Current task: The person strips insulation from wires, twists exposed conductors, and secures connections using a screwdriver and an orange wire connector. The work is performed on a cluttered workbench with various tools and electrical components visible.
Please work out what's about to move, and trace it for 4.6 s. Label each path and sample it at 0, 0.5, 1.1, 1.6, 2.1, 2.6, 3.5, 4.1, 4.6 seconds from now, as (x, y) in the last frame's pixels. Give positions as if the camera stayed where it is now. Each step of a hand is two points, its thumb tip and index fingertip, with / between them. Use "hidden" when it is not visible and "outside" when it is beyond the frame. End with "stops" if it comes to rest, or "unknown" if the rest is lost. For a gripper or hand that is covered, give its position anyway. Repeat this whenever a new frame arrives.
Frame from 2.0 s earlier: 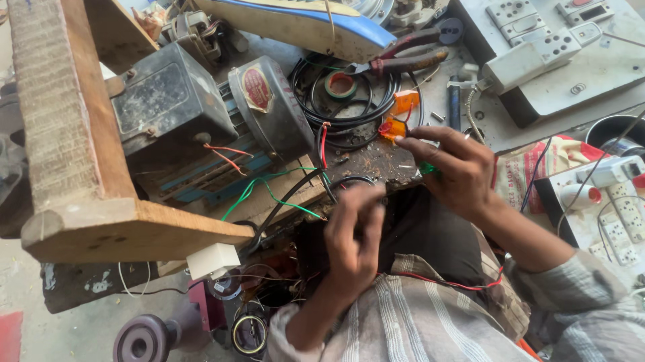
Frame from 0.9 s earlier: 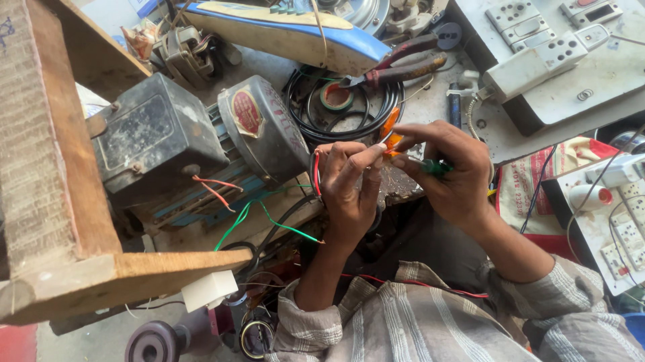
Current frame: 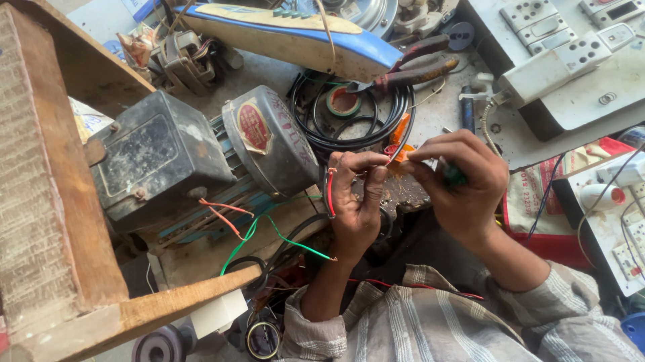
green-handled screwdriver: (453, 175) (430, 182) (431, 183) (435, 169) (446, 174) (450, 179) (514, 175) (461, 222) hidden
left hand: (385, 167)/(385, 161) (388, 172)/(384, 164) (393, 175)/(378, 172) (386, 174)/(386, 168) (397, 175)/(392, 167) (403, 177)/(399, 167) (374, 171)/(365, 164) stops
right hand: (407, 164)/(416, 152) (400, 170)/(398, 152) (397, 170)/(402, 159) (406, 162)/(410, 156) (406, 172)/(407, 147) (406, 177)/(413, 162) (479, 175)/(478, 170) (450, 232)/(449, 224) (454, 159)/(460, 142)

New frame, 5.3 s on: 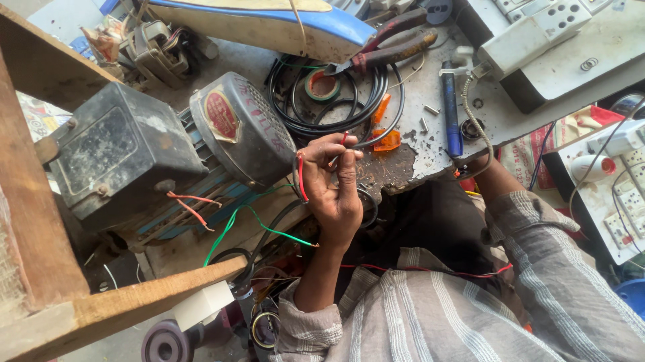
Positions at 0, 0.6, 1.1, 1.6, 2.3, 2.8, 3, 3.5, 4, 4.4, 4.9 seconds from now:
green-handled screwdriver: hidden hidden hidden (609, 191) outside (625, 123) (612, 97) (559, 1) hidden hidden hidden
smartphone in green case: hidden hidden (509, 171) (618, 168) (640, 145) outside (564, 70) (495, 29) outside outside outside
white phone charging cable: (474, 121) (474, 121) (474, 121) (504, 176) (489, 184) (539, 237) (525, 209) (471, 174) (543, 141) (551, 140) (552, 142)
right hand: (419, 123)/(425, 104) (445, 152)/(454, 132) (483, 190)/(523, 147) (554, 189)/outside (598, 187)/outside (564, 165)/(598, 99) (549, 127)/(579, 53) (502, 84)/outside (513, 41)/outside (522, 40)/outside (522, 42)/outside

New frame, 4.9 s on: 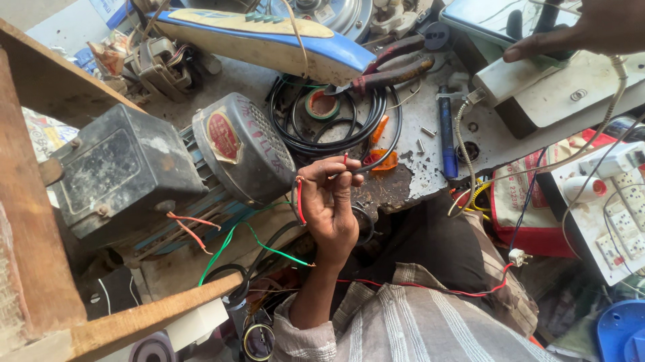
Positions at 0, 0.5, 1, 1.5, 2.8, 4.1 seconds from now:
green-handled screwdriver: hidden hidden hidden (426, 181) (431, 170) (436, 163)
smartphone in green case: (512, 24) (510, 26) (526, 28) stops
left hand: (346, 173)/(341, 168) (349, 174)/(343, 164) (364, 177)/(357, 170) (375, 180)/(370, 174) (379, 177)/(373, 170) (367, 177)/(366, 169)
right hand: (515, 68)/(547, 21) (515, 65)/(539, 13) (486, 128)/(493, 107) (385, 178)/(387, 169) (390, 168)/(395, 166) (438, 156)/(426, 148)

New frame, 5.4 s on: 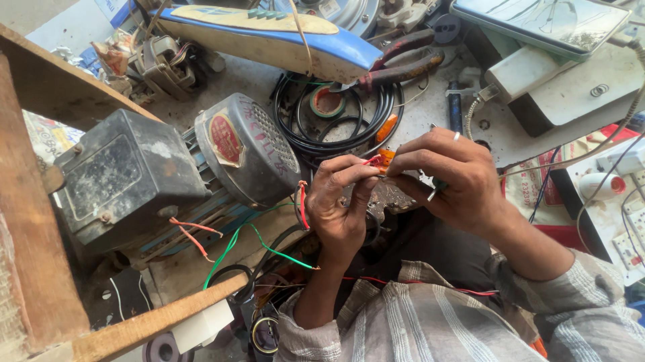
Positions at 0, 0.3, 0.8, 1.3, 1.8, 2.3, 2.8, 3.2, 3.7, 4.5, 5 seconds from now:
green-handled screwdriver: (434, 187) (433, 208) (430, 215) (424, 214) (430, 205) (436, 155) (436, 150) (453, 149) (425, 151) (426, 155) (430, 162)
small metal plug pin: hidden (431, 144) (431, 144) (431, 144) hidden hidden hidden hidden (370, 150) (373, 150) hidden
left hand: (377, 176)/(373, 165) (378, 177)/(373, 167) (376, 177)/(372, 169) (375, 179)/(371, 171) (365, 174)/(368, 162) (370, 173)/(368, 161) (369, 171)/(367, 158) (368, 169)/(364, 162) (362, 155)/(355, 146) (370, 157)/(364, 147) (370, 157)/(364, 147)
right hand: (392, 181)/(395, 165) (388, 175)/(394, 161) (386, 184)/(387, 169) (387, 178)/(390, 167) (397, 169)/(394, 154) (436, 152)/(425, 146) (433, 159)/(423, 140) (415, 149)/(419, 138) (383, 153)/(381, 138) (383, 158)/(382, 143) (382, 164)/(382, 148)

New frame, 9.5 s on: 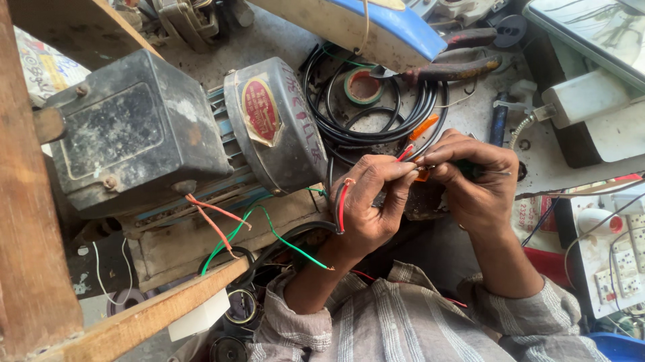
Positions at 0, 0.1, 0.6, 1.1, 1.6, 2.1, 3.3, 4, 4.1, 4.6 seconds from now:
green-handled screwdriver: (470, 169) (470, 170) (468, 166) (473, 173) (470, 173) (469, 168) (474, 179) (482, 191) (484, 192) (609, 223)
small metal plug pin: (420, 165) (421, 167) (423, 169) (423, 169) (421, 166) hidden hidden hidden hidden (399, 208)
left hand: (412, 172)/(409, 165) (413, 171)/(408, 165) (416, 174)/(409, 166) (416, 174)/(410, 166) (416, 174)/(412, 163) (418, 175)/(415, 164) (412, 177)/(417, 169) (414, 182)/(419, 175) (416, 183)/(420, 176) (411, 180)/(402, 179)
right hand: (431, 169)/(429, 165) (431, 168)/(430, 162) (438, 163)/(434, 164) (432, 166)/(431, 164) (431, 164)/(430, 161) (425, 165)/(432, 158) (426, 179)/(432, 171) (424, 188)/(431, 177) (425, 189)/(433, 178) (528, 177)/(556, 165)

